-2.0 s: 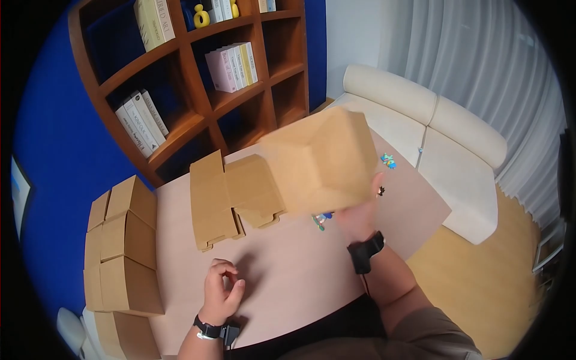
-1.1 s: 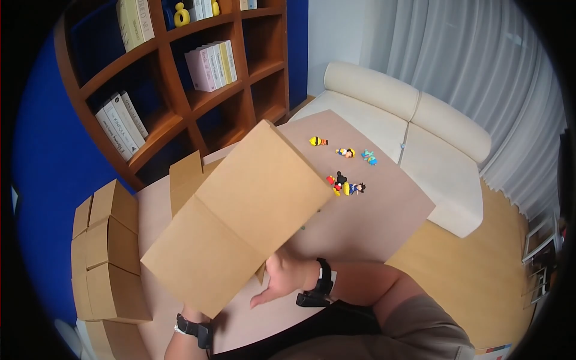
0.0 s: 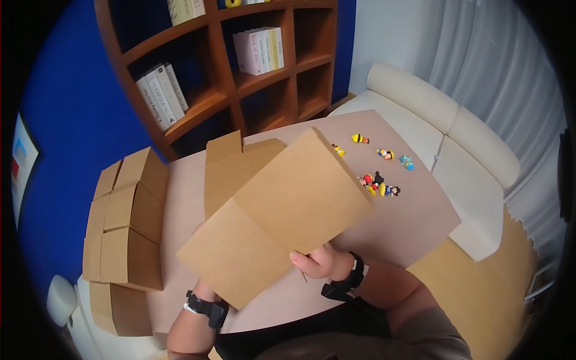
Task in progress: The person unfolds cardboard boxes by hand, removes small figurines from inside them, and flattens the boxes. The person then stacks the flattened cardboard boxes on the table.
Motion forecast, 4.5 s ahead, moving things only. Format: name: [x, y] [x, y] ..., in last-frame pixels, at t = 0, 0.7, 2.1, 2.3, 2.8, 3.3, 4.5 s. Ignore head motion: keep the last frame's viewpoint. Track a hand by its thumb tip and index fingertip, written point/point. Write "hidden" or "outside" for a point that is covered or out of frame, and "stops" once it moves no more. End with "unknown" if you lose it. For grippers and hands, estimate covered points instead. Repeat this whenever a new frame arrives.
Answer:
brown cardboard box: [275, 214] [274, 210] [266, 219] [258, 214] [257, 210] [243, 210] [232, 178]
left hand: [220, 231]/[231, 227] [239, 244]/[236, 235] [237, 264]/[219, 219] [231, 247]/[215, 220] [224, 250]/[227, 230] [216, 255]/[213, 233] [208, 203]/[199, 191]
right hand: [290, 253]/[285, 248] [321, 207]/[308, 186] [306, 210]/[308, 183] [301, 216]/[302, 190] [313, 201]/[315, 183] [284, 264]/[270, 238] [285, 224]/[287, 194]

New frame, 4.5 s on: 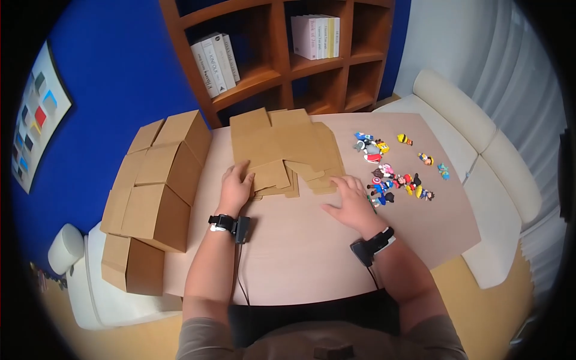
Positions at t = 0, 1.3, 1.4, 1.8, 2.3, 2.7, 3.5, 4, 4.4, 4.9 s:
brown cardboard box: [281, 153] [291, 156] [289, 153] [290, 152] [291, 158] stops
brown cardboard box: [132, 265] [132, 265] [132, 265] [132, 265] [132, 265] [134, 266] [154, 285] [262, 244] [272, 226] [279, 227]
left hand: [251, 173]/[244, 160] [275, 196]/[272, 166] [276, 196]/[270, 166] [276, 198]/[272, 171] [267, 207]/[255, 180] [113, 263]/[93, 249] [138, 299]/[120, 274] [245, 246]/[227, 216] [239, 196]/[247, 190] [240, 199]/[250, 193]
right hand: [326, 206]/[332, 178] [409, 323]/[407, 312] [414, 324]/[412, 311] [322, 196]/[331, 169] [322, 195]/[338, 163] [325, 184]/[341, 162] [335, 180]/[349, 163] [301, 278]/[290, 238] [307, 268]/[312, 224] [311, 268]/[314, 229]

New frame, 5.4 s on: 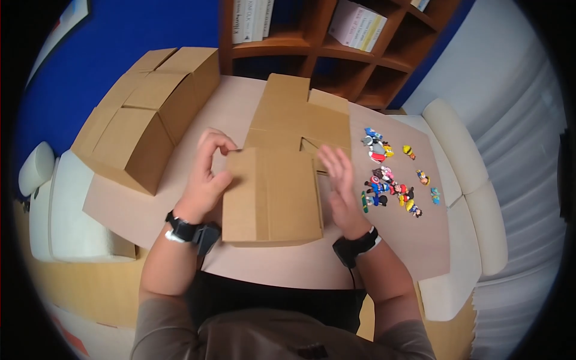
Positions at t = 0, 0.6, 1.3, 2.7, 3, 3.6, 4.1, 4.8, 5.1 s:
brown cardboard box: [272, 196] [285, 196] [276, 197] [340, 139] [372, 128] [343, 125] [259, 174] [275, 170] [321, 211]
light blue and white figurine: hidden hidden [279, 193] hidden hidden [392, 197] stops
left hand: [240, 180]/[231, 141] [242, 204]/[261, 151] [229, 143]/[246, 145] [236, 151]/[243, 178] [248, 158]/[252, 186] [266, 174]/[274, 166] [275, 198]/[272, 169] [268, 192]/[270, 173] [271, 199]/[287, 170]
right hand: [327, 202]/[327, 152] [317, 234]/[336, 194] [307, 240]/[316, 204] [384, 164]/[374, 154] [375, 167]/[376, 164] [372, 165]/[361, 169] [330, 188]/[330, 201] [359, 170]/[337, 175] [373, 170]/[352, 165]

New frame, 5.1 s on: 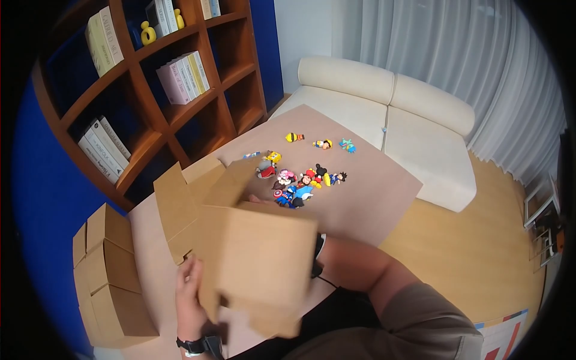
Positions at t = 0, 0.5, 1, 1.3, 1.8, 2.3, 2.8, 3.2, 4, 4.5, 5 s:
brown cardboard box: [256, 256] [218, 237] [186, 212] [199, 207] [198, 208] [193, 205] [191, 200] [199, 197] [200, 203] stops
left hand: [208, 285]/[195, 261] [165, 278]/[147, 261] [163, 287]/[146, 268] [172, 265]/[169, 243] [189, 262]/[175, 244] [179, 255]/[167, 239] [188, 259]/[176, 240] [194, 259]/[173, 239] [197, 259]/[181, 243] [188, 259]/[173, 244] [191, 260]/[176, 243]
right hand: [255, 198]/[240, 209] [267, 187]/[239, 197] [233, 223]/[225, 193] [239, 209]/[244, 184] [241, 239]/[236, 213] [237, 232]/[231, 201] [228, 230]/[225, 196] [247, 217]/[239, 193] [239, 233]/[235, 203] [238, 236]/[236, 200] [239, 229]/[240, 199]

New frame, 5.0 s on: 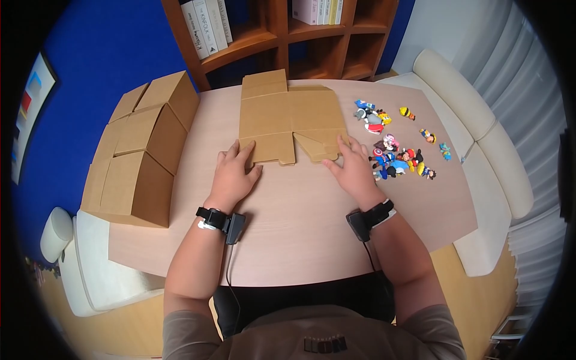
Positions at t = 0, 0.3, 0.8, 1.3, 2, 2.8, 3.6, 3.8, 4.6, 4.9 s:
brown cardboard box: [292, 118] [292, 118] [292, 115] [291, 115] [303, 111] stops
brown cardboard box: [138, 187] [138, 187] [138, 187] [138, 187] [138, 187] [221, 209] [281, 202] [281, 196] [303, 214] [305, 217]
left hand: [258, 167]/[251, 143] [258, 165]/[250, 142] [257, 162]/[250, 140] [252, 164]/[248, 141] [170, 184]/[149, 154] [228, 287]/[223, 226] [222, 189]/[244, 148] [237, 184]/[248, 148] [258, 229]/[263, 156] [262, 219]/[267, 164]
right hand: [326, 163]/[342, 136] [324, 164]/[340, 137] [327, 160]/[338, 138] [329, 164]/[338, 143] [336, 164]/[340, 160] [322, 180]/[331, 159] [322, 211]/[320, 152] [330, 194]/[328, 149] [353, 199]/[323, 169] [328, 205]/[318, 170]

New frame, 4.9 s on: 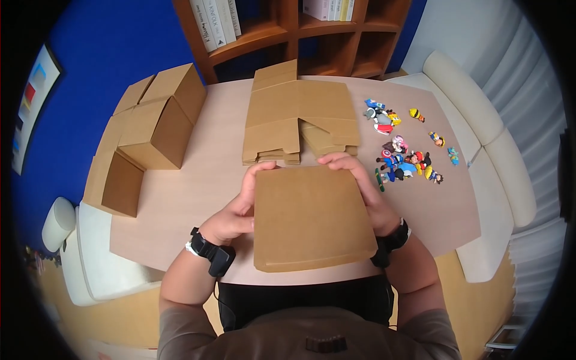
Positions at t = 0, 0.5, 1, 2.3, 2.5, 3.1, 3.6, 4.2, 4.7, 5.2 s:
brown cardboard box: [311, 218] [297, 222] [280, 208] [358, 122] [362, 121] [377, 122] [390, 125] [394, 118] [399, 115] [406, 111]
bunch of white, pink and red figurines: hidden [301, 230] [296, 214] hidden hidden hidden hidden hidden hidden hidden
left hand: [267, 220]/[274, 163] [240, 170]/[263, 166] [211, 177]/[228, 162] [234, 164]/[235, 181] [237, 165]/[236, 182] [237, 165]/[238, 182] [238, 165]/[239, 184] [241, 165]/[241, 184] [243, 166]/[243, 184] unknown
right hand: [335, 209]/[326, 172] [340, 198]/[344, 155] [332, 216]/[327, 176] [393, 147]/[384, 136] [393, 147]/[384, 136] [391, 147]/[384, 136] [401, 146]/[393, 132] [394, 150]/[392, 141] [394, 150]/[392, 143] [389, 149]/[389, 146]

